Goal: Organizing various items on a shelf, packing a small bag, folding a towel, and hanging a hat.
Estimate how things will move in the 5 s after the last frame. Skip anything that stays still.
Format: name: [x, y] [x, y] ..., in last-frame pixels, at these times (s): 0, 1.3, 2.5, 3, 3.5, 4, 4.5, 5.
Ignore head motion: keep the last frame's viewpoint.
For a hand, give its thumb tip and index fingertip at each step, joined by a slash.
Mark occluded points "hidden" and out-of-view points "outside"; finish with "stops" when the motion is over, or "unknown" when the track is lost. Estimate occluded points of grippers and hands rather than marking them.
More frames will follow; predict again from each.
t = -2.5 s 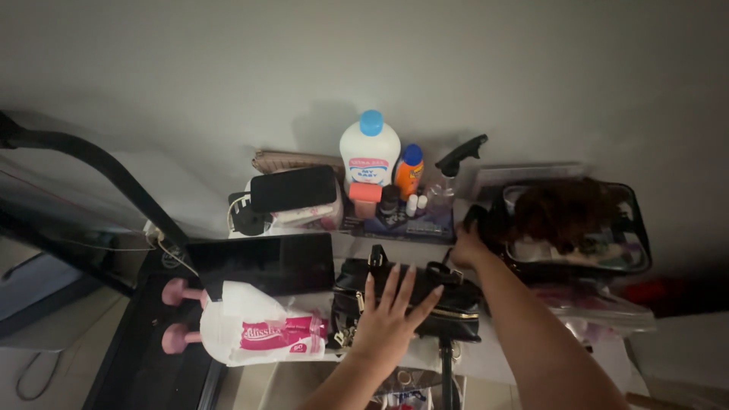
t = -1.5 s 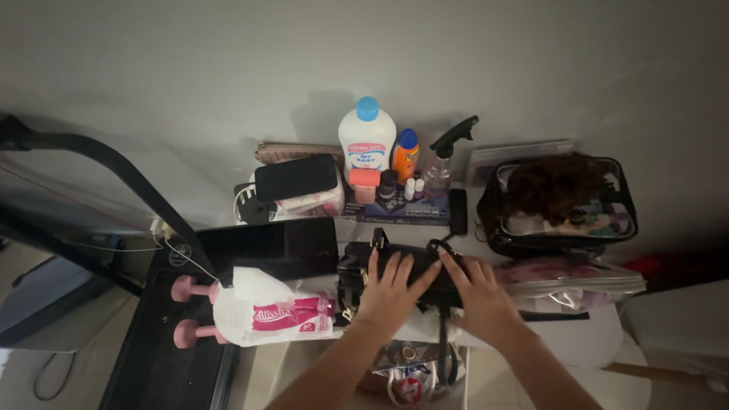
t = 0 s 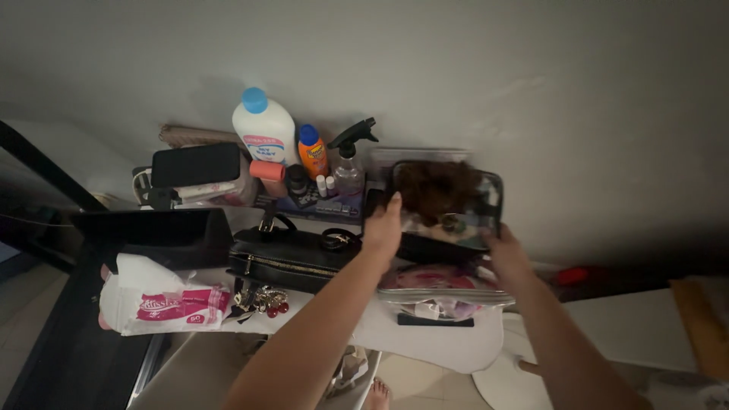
black-trimmed cosmetic case topped with brown hairpiece: [444, 211] [424, 214] stops
white plastic chair: [222, 370] outside outside stops
small patterned tote bag: [351, 370] [351, 370] [300, 395] outside outside outside outside outside
left hand: [397, 195]/[390, 205] outside outside outside outside outside outside outside
right hand: [484, 230]/[483, 224] outside outside/[293, 401] [286, 408]/[290, 403] outside outside outside/[238, 382] outside

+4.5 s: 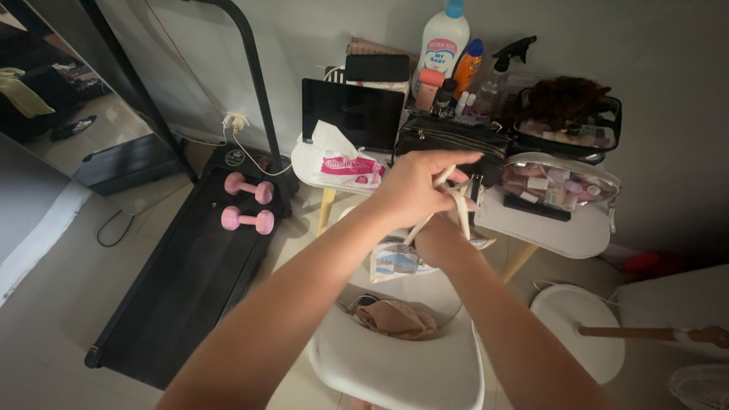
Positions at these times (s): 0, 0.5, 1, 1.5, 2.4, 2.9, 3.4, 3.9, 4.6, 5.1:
small patterned tote bag: [410, 256] [395, 249] [402, 231] [394, 257] [386, 258] [364, 253] [373, 266] [394, 298] [416, 298] [416, 298]
beige lace bra: [393, 319] [393, 319] [393, 319] [393, 319] [393, 319] [399, 316] [470, 253] [462, 255] [452, 282] [429, 227]
left hand: [466, 206]/[475, 157] [450, 174]/[456, 135] [455, 154]/[446, 133] [419, 202]/[428, 171] [379, 247]/[363, 259] [351, 250]/[344, 269] [357, 270]/[362, 275] [396, 296]/[412, 305] [428, 290]/[413, 254] [422, 227]/[418, 226]
right hand: [427, 226]/[424, 206] [405, 237]/[393, 233] [422, 246]/[435, 192] [410, 240]/[400, 225] [427, 266]/[431, 254] [420, 332]/[415, 313] [484, 276]/[491, 259] [472, 271]/[477, 260] [458, 280]/[446, 270] [447, 207]/[462, 186]

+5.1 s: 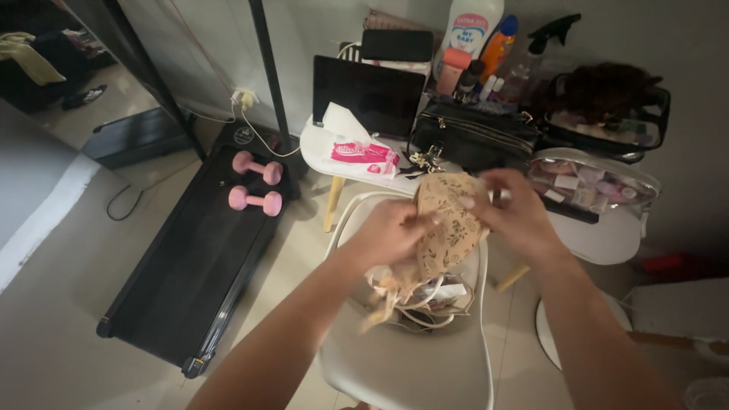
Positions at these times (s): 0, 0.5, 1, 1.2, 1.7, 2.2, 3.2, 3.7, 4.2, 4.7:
beige lace bra: [447, 225] [428, 225] [403, 230] [434, 187] [387, 200] [393, 223] [352, 245] [369, 261] stops
left hand: [438, 222]/[432, 220] [434, 217]/[431, 213] [408, 194]/[389, 166] [398, 245]/[401, 214] [374, 219]/[393, 214] [402, 296]/[408, 287] [358, 300]/[359, 300] [368, 402]/[373, 354] [362, 402]/[377, 360] [390, 390]/[392, 371]
right hand: [466, 201]/[483, 178] [468, 198]/[472, 202] [436, 214]/[432, 205] [473, 186]/[475, 172] [441, 210]/[422, 198] [427, 235]/[428, 222] [371, 254]/[372, 243] [407, 380]/[403, 333] [404, 352]/[412, 353] [396, 329]/[399, 331]

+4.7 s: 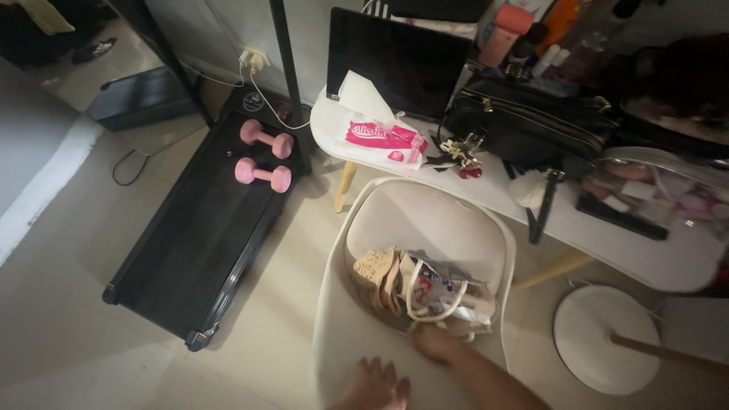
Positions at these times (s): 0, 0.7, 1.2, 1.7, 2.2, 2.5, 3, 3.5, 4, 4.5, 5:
white plastic chair: [410, 325] [445, 302] [453, 249] [478, 256] [478, 256] [478, 256] [478, 256] hidden hidden hidden hidden
small crumpled white tissue: hidden hidden hidden [525, 231] [548, 246] [567, 385] outside outside outside hidden hidden
left hand: [400, 403]/[402, 381] [420, 374]/[419, 362] [424, 290]/[424, 275] [489, 273]/[483, 217] [545, 240]/[550, 237] [575, 373]/[570, 363] outside outside outside outside outside
right hand: [410, 332]/[412, 332] [440, 372]/[447, 352] [466, 313]/[452, 270] [553, 215]/[515, 209] [552, 262]/[548, 249] [547, 392]/[559, 386] outside outside outside outside outside

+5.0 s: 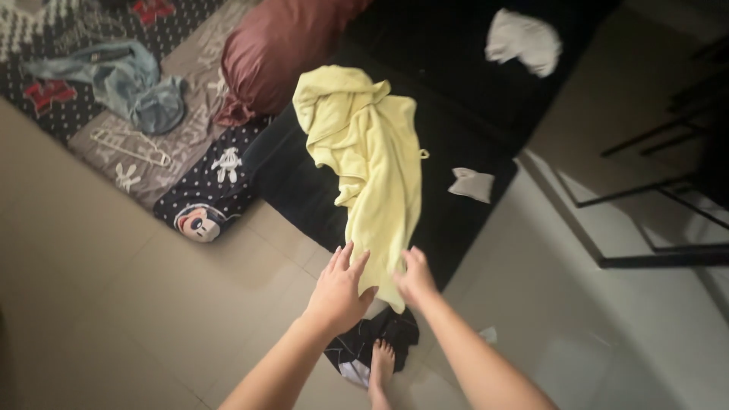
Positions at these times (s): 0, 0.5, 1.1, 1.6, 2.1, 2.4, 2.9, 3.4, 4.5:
yellow towel: [370, 171] [370, 172] [360, 285] outside outside hidden outside outside outside
left hand: [373, 294]/[366, 252] [349, 261]/[334, 239] [327, 237]/[369, 237] outside outside unknown
right hand: [393, 272]/[404, 250] [390, 203]/[384, 209] [437, 340]/[359, 306] outside unknown

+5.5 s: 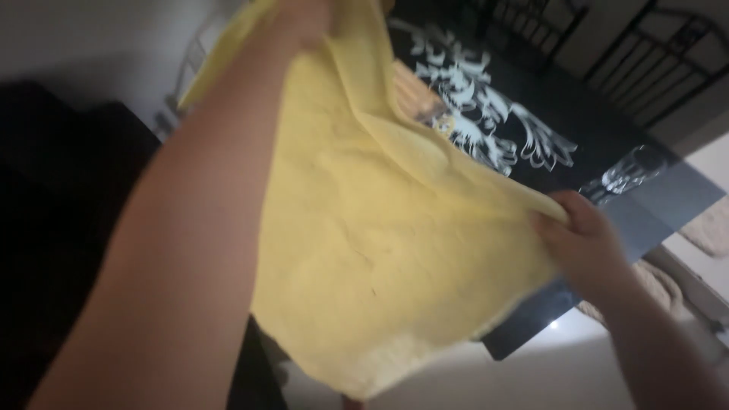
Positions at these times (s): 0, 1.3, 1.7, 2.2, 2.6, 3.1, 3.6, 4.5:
yellow towel: [382, 216] [373, 305] [358, 267] [373, 242] [398, 242] [373, 227] stops
black metal dining chair: [394, 269] [394, 269] [394, 269] [394, 268] [409, 263] hidden hidden hidden
black metal dining chair: [321, 128] [321, 128] [321, 128] [321, 128] [321, 128] [324, 119] [327, 126] [309, 75]
right hand: [521, 223]/[521, 214] [422, 387]/[425, 333] [396, 335]/[403, 285] [413, 305]/[419, 289] [440, 286]/[443, 273] [383, 151]/[392, 132] [332, 121]/[339, 120] [426, 199]/[453, 190]

